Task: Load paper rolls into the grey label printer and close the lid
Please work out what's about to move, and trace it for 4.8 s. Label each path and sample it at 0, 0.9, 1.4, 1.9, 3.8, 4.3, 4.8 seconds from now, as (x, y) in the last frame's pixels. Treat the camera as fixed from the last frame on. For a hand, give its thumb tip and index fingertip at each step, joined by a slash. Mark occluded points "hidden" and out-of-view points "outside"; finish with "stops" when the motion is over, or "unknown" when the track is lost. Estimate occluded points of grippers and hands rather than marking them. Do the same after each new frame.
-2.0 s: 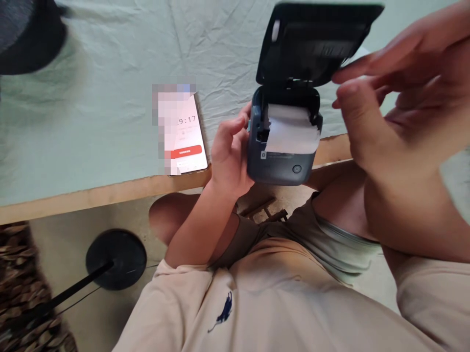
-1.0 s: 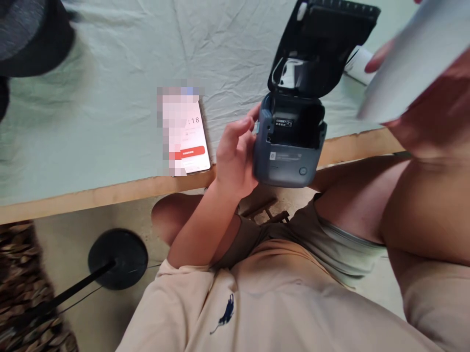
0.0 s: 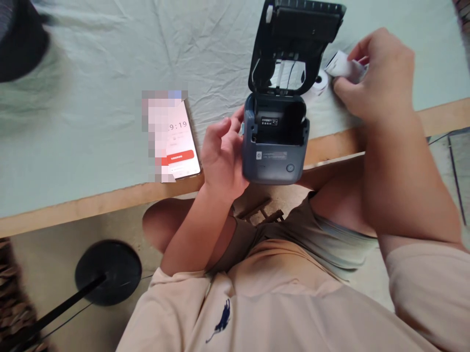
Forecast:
grey label printer: (276, 135) (273, 138) (274, 142) (273, 139) (292, 128) (303, 122) (298, 126)
white paper roll with wide core: (345, 67) (343, 82) (294, 120) (299, 106) (293, 172) (303, 168) (294, 171)
left hand: (226, 113)/(252, 99) (230, 113)/(253, 110) (230, 111)/(254, 97) (229, 112)/(254, 101) unknown
right hand: (340, 87)/(343, 63) (310, 118)/(337, 62) (288, 132)/(288, 112) (305, 118)/(310, 103) (288, 154)/(290, 68) (302, 148)/(308, 57) (301, 146)/(301, 67)

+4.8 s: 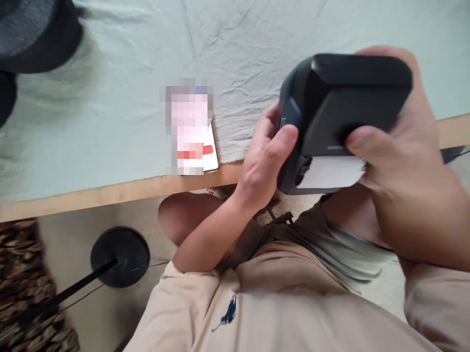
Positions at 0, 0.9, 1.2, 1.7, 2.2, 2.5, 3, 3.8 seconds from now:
grey label printer: (339, 122) (311, 128) (314, 134) (309, 127) (301, 121) (298, 120) (295, 121) (306, 131)
white paper roll with narrow core: hidden (358, 77) (358, 77) (358, 77) (358, 77) (358, 77) (378, 56) (356, 95)
white paper roll with wide core: (332, 171) (314, 124) (316, 130) outside (390, 51) (421, 36) stops
left hand: (290, 110)/(306, 98) (285, 114)/(293, 122) (308, 122)/(302, 119) (296, 110)/(297, 115) (280, 108)/(287, 104) (268, 108)/(286, 104) (271, 109)/(282, 97) (298, 117)/(295, 112)
right hand: (345, 144)/(350, 55) (458, 40)/(433, 55) (317, 131)/(314, 112) outside (370, 70)/(402, 29) (327, 101)/(346, 64) (342, 80)/(365, 51) (335, 119)/(320, 76)

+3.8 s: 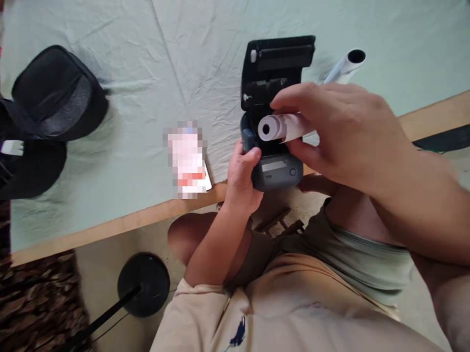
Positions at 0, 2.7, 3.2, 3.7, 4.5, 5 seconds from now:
grey label printer: (272, 150) (282, 149) (281, 159) (277, 151) stops
white paper roll with narrow core: (285, 127) (281, 143) (292, 150) (328, 71) (312, 109) (312, 109)
white paper roll with wide core: (345, 67) (345, 67) (345, 67) (345, 67) (345, 67) (403, 22)
left hand: (261, 142)/(262, 136) (237, 129)/(267, 143) (285, 153)/(280, 146) (262, 139)/(269, 149) (260, 139)/(267, 147) (262, 139)/(269, 144)

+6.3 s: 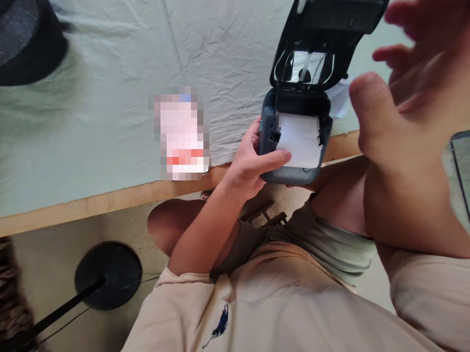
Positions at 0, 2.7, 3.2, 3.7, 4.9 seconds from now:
white paper roll with narrow core: (339, 98) (339, 98) (335, 81) (325, 104) (325, 107)
white paper roll with wide core: (299, 135) hidden (381, 65) stops
left hand: (300, 153)/(284, 127) (268, 116)/(283, 121) (273, 113)/(285, 114) (277, 115)/(281, 114) (283, 120)/(277, 114)

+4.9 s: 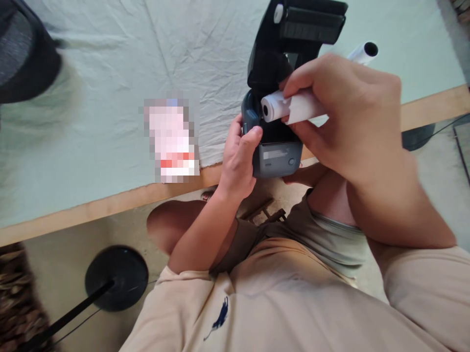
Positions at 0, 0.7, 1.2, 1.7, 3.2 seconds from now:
grey label printer: (273, 133) (269, 130) (278, 130) (279, 128) (269, 102)
white paper roll with narrow core: (292, 106) (262, 125) (286, 136) (296, 154) (277, 78)
left hand: (260, 119)/(257, 114) (271, 134)/(259, 121) (275, 156)/(257, 119) (278, 151)/(259, 108) (250, 94)/(254, 89)
right hand: (292, 113)/(280, 102) (276, 144)/(275, 145) unknown

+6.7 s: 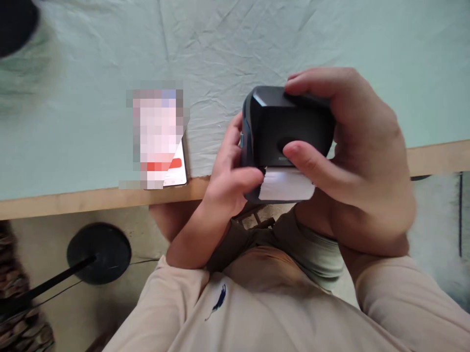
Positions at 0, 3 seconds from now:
white paper roll with wide core: (286, 183) (427, 53)
left hand: (265, 157)/(261, 117) (249, 127)/(268, 129)
right hand: (285, 143)/(283, 91) (380, 85)/(410, 46)

